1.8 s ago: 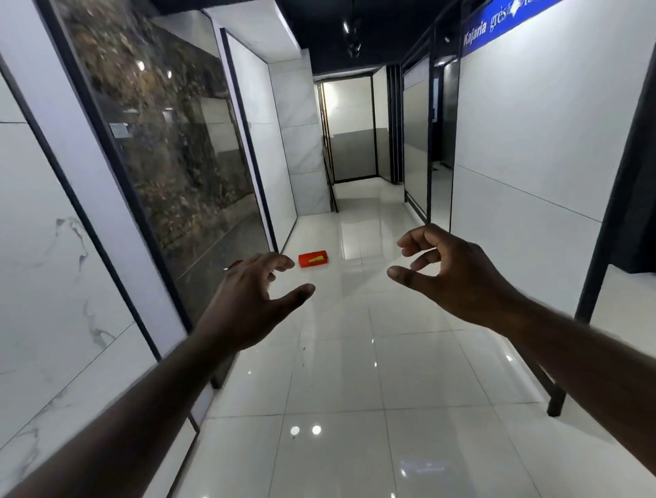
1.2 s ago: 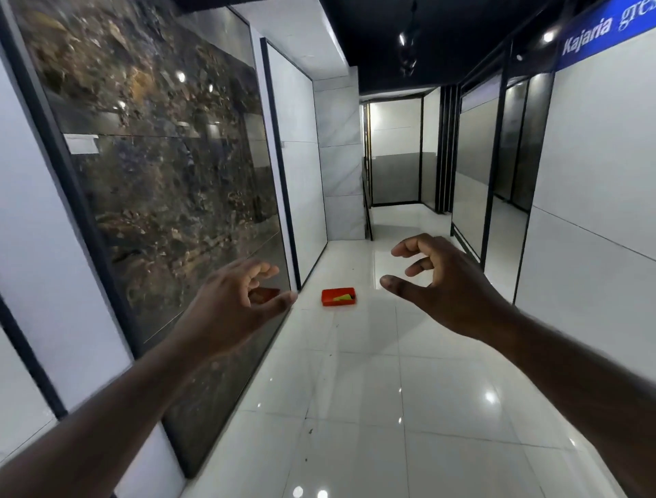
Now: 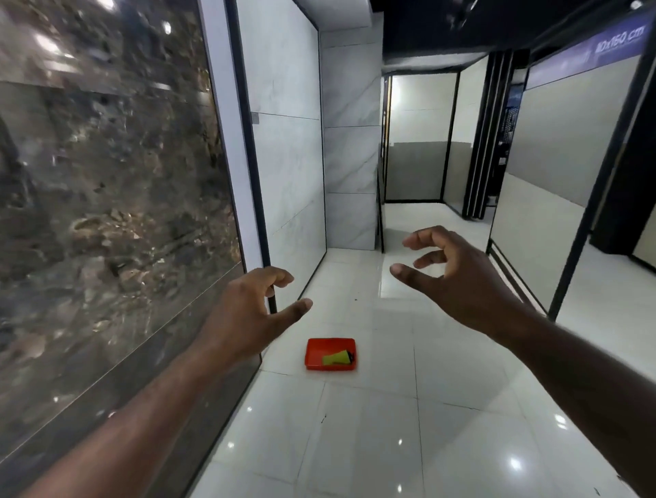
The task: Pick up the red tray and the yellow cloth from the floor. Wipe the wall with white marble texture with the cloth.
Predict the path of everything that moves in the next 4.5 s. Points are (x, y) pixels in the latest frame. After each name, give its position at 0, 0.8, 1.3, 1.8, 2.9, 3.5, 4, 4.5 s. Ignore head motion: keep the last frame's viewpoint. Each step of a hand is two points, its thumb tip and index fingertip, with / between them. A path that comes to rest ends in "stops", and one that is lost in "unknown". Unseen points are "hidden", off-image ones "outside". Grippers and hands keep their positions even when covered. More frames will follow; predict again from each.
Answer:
yellow cloth with black trim: (337, 358) (337, 358) (337, 358) (337, 358) (330, 310) (319, 237) (304, 246) (282, 312)
left hand: (311, 297)/(296, 274) (325, 250)/(320, 247) (322, 281)/(318, 281) (323, 316)/(318, 320) (323, 298)/(325, 308) (324, 226)/(317, 228) (316, 233)/(311, 241) (282, 294)/(282, 288)
right hand: (391, 266)/(403, 243) (357, 242)/(361, 237) (347, 273)/(348, 271) (345, 314)/(347, 314) (333, 296)/(333, 300) (322, 216)/(319, 217) (308, 226)/(305, 229) (282, 282)/(281, 283)

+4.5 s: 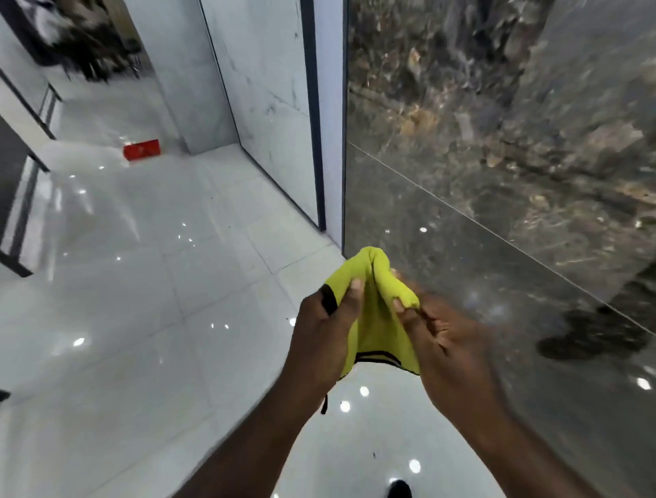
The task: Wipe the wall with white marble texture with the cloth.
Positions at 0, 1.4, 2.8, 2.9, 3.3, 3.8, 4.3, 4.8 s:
yellow cloth with black trim: (373, 311) (201, 47) outside outside outside outside outside outside
left hand: (362, 282)/(380, 287) (176, 17)/(194, 26) outside outside outside outside outside outside
right hand: (404, 301)/(391, 288) (194, 41)/(207, 24) outside outside outside outside outside outside

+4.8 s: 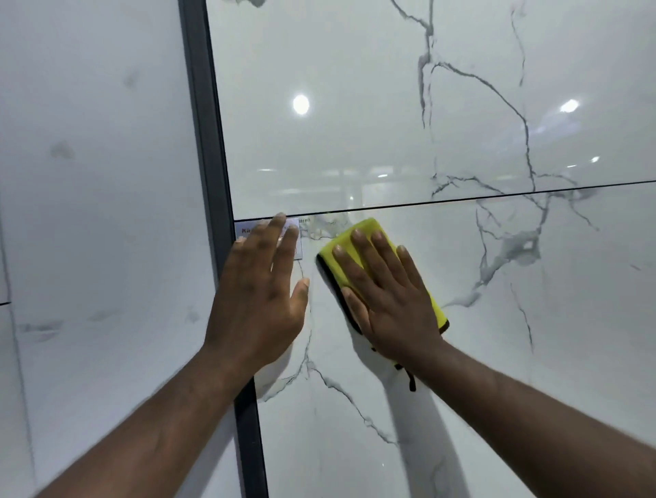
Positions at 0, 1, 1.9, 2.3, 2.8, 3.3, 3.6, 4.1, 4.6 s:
yellow cloth with black trim: (378, 284) (480, 238) (556, 223) (582, 216) (615, 210) (635, 227) outside outside outside
left hand: (300, 276)/(285, 225) (370, 270)/(338, 213) (445, 265)/(428, 213) (479, 259)/(468, 207) (554, 239)/(544, 188) (577, 244)/(569, 197) (593, 243)/(581, 196) (625, 240)/(619, 194) outside
right hand: (352, 284)/(349, 244) (459, 226)/(463, 188) (531, 209)/(539, 175) (564, 197)/(576, 164) (594, 198)/(601, 166) (616, 230)/(614, 202) (648, 191)/outside outside outside

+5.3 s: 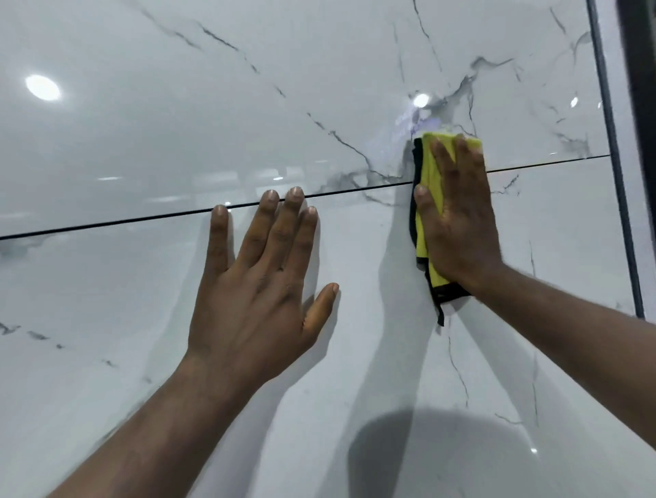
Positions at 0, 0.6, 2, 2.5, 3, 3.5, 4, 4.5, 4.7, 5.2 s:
yellow cloth with black trim: (451, 216) (490, 229) (602, 184) (611, 190) (611, 231) (635, 244) (616, 225) (554, 263) (576, 252) (564, 231)
left hand: (324, 279)/(297, 205) (416, 237)/(393, 174) (529, 225)/(514, 173) (547, 229)/(535, 179) (547, 233)/(535, 184) (550, 233)/(537, 185) (535, 248)/(528, 199) (494, 286)/(484, 231) (481, 295)/(474, 240) (478, 298)/(472, 246)
right hand: (423, 190)/(439, 144) (468, 225)/(472, 182) (580, 170)/(588, 136) (592, 183)/(600, 150) (597, 226)/(605, 194) (619, 227)/(633, 200) (588, 211)/(603, 181) (530, 261)/(537, 223) (553, 237)/(571, 204) (533, 221)/(547, 185)

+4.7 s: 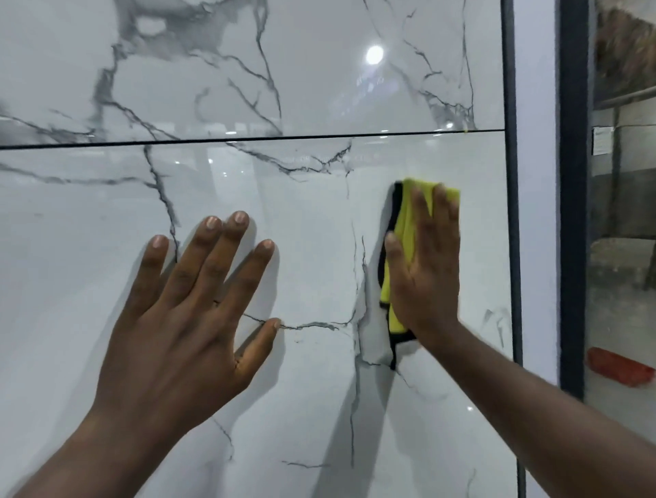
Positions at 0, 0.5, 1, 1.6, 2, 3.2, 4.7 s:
yellow cloth with black trim: (418, 257) (401, 229) (303, 246) (168, 374) (135, 377) outside hidden
left hand: (263, 316)/(249, 239) (261, 319)/(248, 247) (155, 348)/(136, 266) outside outside outside unknown
right hand: (395, 234)/(421, 192) (363, 213)/(386, 163) (269, 233)/(284, 171) (139, 352)/(158, 281) (108, 360)/(117, 287) outside unknown

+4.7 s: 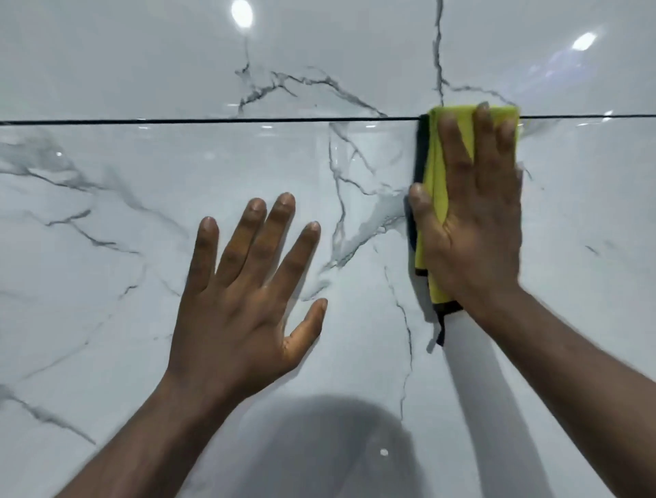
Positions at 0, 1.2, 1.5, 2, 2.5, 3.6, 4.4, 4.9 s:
yellow cloth with black trim: (466, 203) (296, 223) (209, 249) (11, 295) outside (158, 319) (401, 276) (433, 315)
left hand: (309, 293)/(296, 220) (147, 328)/(121, 252) (34, 353)/outside outside outside (68, 353)/(29, 277) (313, 306)/(298, 235) (336, 323)/(321, 254)
right hand: (415, 198)/(443, 135) (241, 215)/(257, 150) (171, 227)/(189, 161) outside outside (150, 335)/(136, 266) (382, 286)/(396, 226) (403, 323)/(406, 270)

